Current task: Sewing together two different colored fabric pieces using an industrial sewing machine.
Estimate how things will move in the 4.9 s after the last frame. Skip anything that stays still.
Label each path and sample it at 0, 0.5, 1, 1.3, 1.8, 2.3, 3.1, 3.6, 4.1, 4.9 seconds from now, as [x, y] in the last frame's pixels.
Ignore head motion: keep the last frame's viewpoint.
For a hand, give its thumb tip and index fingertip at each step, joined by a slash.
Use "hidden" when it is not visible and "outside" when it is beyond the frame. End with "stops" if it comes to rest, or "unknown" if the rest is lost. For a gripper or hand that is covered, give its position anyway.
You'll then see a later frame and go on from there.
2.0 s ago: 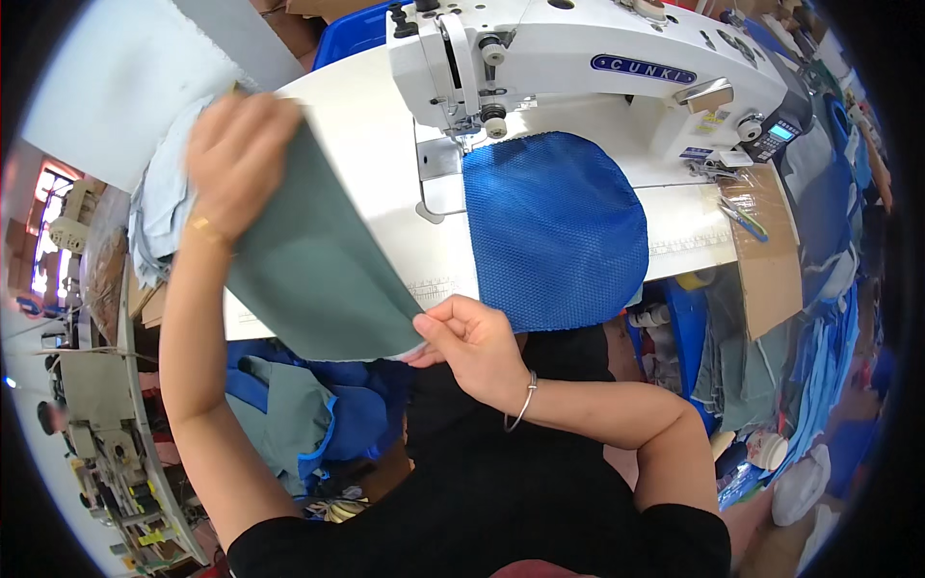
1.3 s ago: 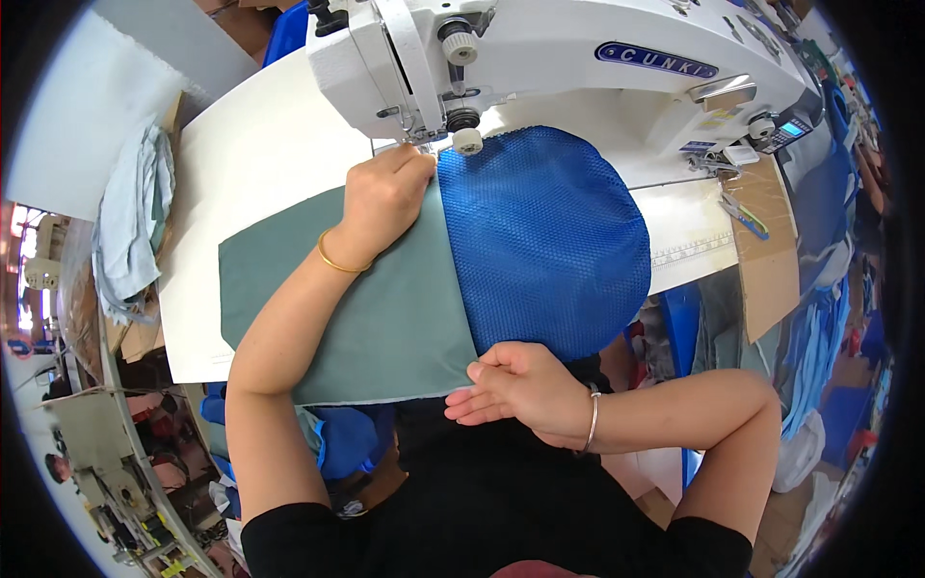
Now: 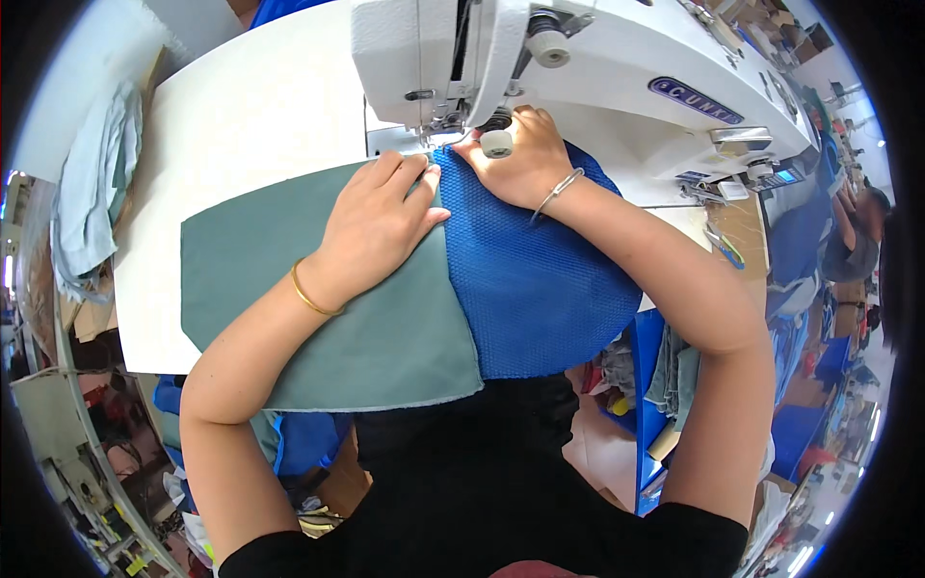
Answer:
left hand: [438, 219]/[436, 173] [440, 220]/[436, 176] [443, 231]/[442, 184] [447, 239]/[437, 192] [445, 234]/[437, 189] [443, 226]/[437, 187] [442, 226]/[436, 188] [440, 223]/[430, 183] [443, 218]/[437, 178] [433, 386]/[438, 356]
right hand: [455, 159]/[487, 140] [458, 155]/[482, 136] [461, 169]/[475, 148] [465, 177]/[475, 162] [461, 176]/[471, 165] [462, 175]/[468, 157] [462, 174]/[472, 163] [467, 168]/[474, 163] [480, 172]/[480, 169] [490, 387]/[486, 340]

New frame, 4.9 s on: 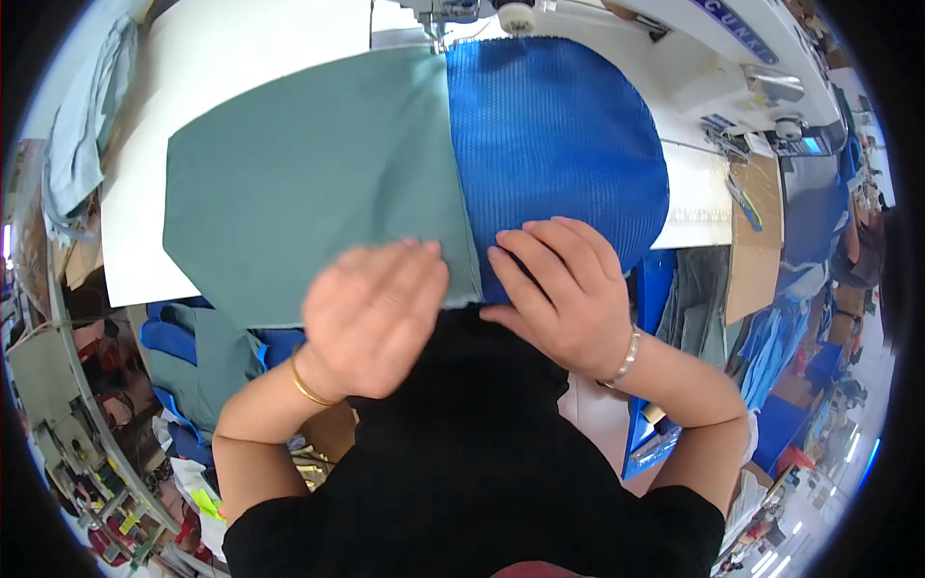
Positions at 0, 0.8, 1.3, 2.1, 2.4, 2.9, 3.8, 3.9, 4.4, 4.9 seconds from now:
gray-green tapered fabric panel: [321, 188] [283, 184] [305, 176] [334, 175] [336, 158] [325, 143] [328, 119] [326, 119] [345, 150] [326, 183]
rounded blue mesh panel: [556, 159] [548, 166] [559, 157] [562, 166] [576, 118] [576, 118] [576, 118] [576, 118] [576, 118] [554, 165]
left hand: [426, 301]/[435, 264] [348, 215]/[366, 190] [365, 244]/[384, 206] [381, 279]/[416, 239] [370, 248]/[410, 244] [367, 262]/[407, 242] [316, 209]/[319, 188] [313, 212]/[319, 191] [399, 250]/[415, 236] [412, 263]/[419, 246]
right hand: [491, 312]/[490, 254] [478, 285]/[471, 269] [500, 287]/[490, 275] [487, 295]/[480, 282] [504, 226]/[473, 177] [484, 255]/[412, 192] [449, 78]/[415, 66] [449, 71]/[428, 67] [493, 258]/[489, 220] [491, 290]/[475, 280]

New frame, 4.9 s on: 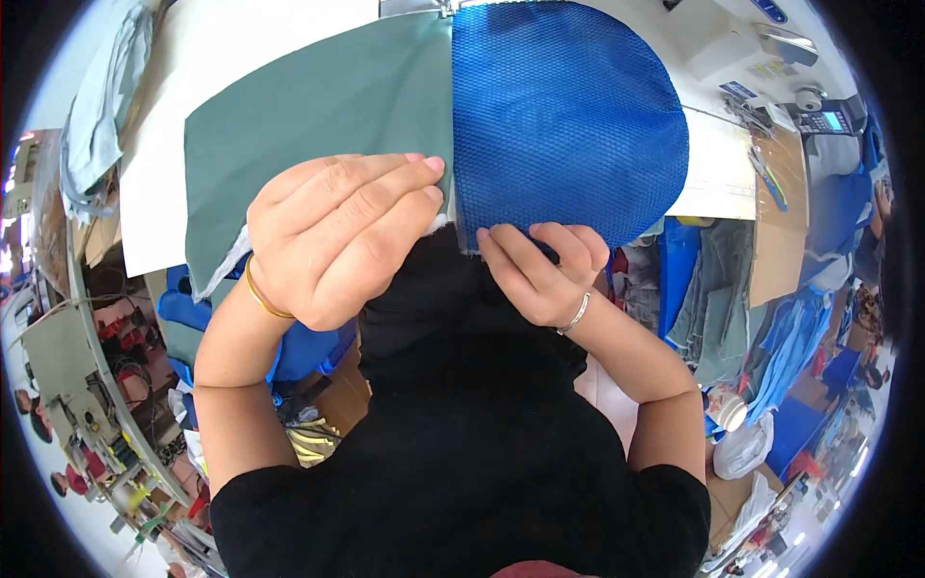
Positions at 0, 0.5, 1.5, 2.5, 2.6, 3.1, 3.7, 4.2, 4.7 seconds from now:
gray-green tapered fabric panel: [325, 127] [337, 130] [311, 150] [319, 153] [319, 153] [317, 154] [309, 158] [321, 162] [333, 150]
left hand: [412, 209]/[417, 187] [434, 241]/[447, 226] [422, 224]/[436, 212] [467, 214]/[459, 211] [467, 214]/[459, 211] [455, 217]/[456, 212] [468, 206]/[457, 202] [448, 247]/[457, 233] [450, 251]/[458, 235]

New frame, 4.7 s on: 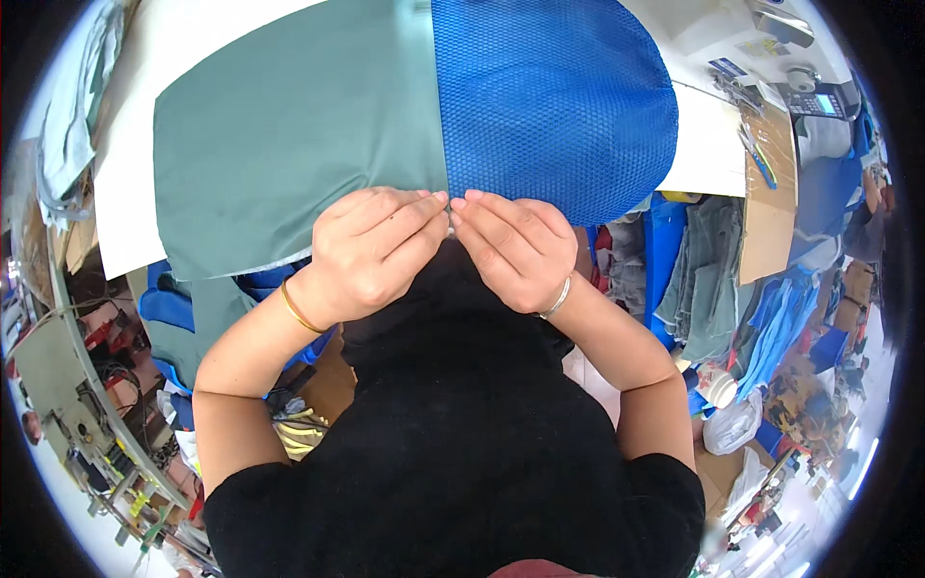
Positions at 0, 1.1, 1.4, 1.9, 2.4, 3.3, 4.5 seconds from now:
gray-green tapered fabric panel: [303, 130] [313, 115] [314, 116] [311, 135] [307, 129] [297, 123] [290, 79]
rounded blue mesh panel: [554, 101] [547, 114] [549, 115] [553, 114] [553, 107] [557, 89] [551, 57]
left hand: [429, 230]/[437, 213] [417, 225]/[422, 215] [419, 226]/[424, 214] [427, 227]/[433, 213] [427, 233]/[441, 217] [453, 167]/[463, 109] [454, 126]/[457, 67]
right hand: [471, 230]/[467, 217] [472, 230]/[468, 220] [473, 232]/[470, 221] [478, 230]/[474, 218] [474, 240]/[467, 222] [468, 250]/[463, 230] [468, 199]/[456, 173]

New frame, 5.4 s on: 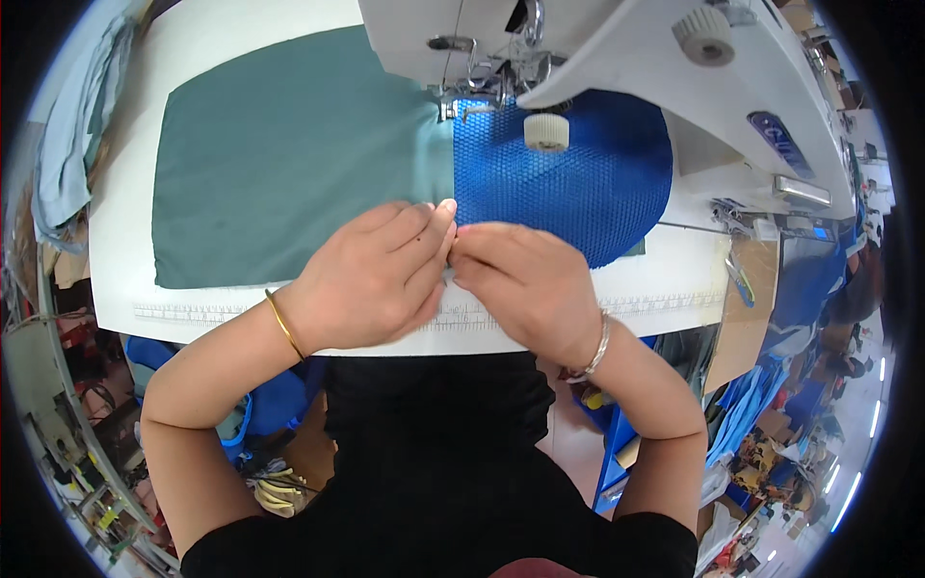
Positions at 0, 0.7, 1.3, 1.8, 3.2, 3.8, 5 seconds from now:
gray-green tapered fabric panel: [301, 159] [317, 163] [294, 137] [288, 98] [280, 62] [259, 71] [199, 168]
rounded blue mesh panel: [561, 176] [560, 175] [556, 162] [563, 124] [601, 119] [573, 98] hidden
left hand: [420, 265]/[453, 228] [415, 257]/[446, 226] [421, 235]/[444, 204] [427, 187]/[437, 163] [413, 163]/[434, 139] [371, 113]/[392, 98] [161, 177]/[149, 161]
right hand: [474, 280]/[464, 262] [485, 276]/[470, 254] [482, 247]/[469, 224] [477, 193]/[466, 176] [480, 161]/[474, 148] [475, 179]/[472, 152] [786, 418]/[772, 425]

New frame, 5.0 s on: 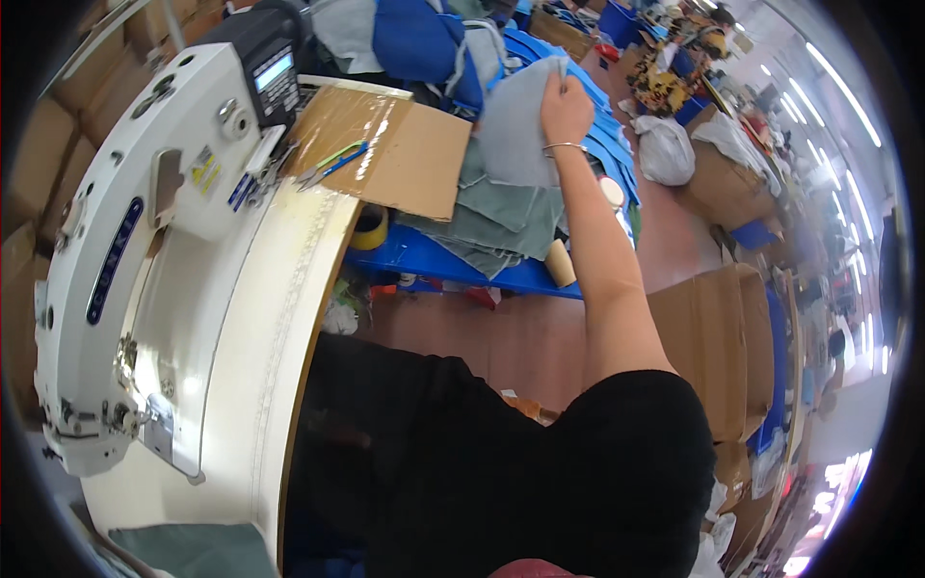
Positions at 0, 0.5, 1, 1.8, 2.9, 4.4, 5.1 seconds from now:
gray-green tapered fabric panel: [195, 552] [196, 530] [193, 541] stops
gray-green square fabric piece: [517, 127] [254, 313] [258, 335] [261, 353] [247, 381] [244, 400] [175, 349]
light gray fabric piece: hidden [324, 346] [242, 344] [546, 97] hidden hidden hidden
left hand: [197, 577]/outside [185, 574]/[170, 577] [286, 460]/[243, 427] [291, 444]/[254, 414] [307, 461]/[264, 435] outside [228, 507]/[218, 493]
right hand: [547, 74]/[554, 93] [252, 403]/[256, 404] [244, 336]/[249, 346] [576, 76]/[576, 72] [284, 299]/[263, 302] [240, 411]/[210, 406] [199, 352]/[192, 358]

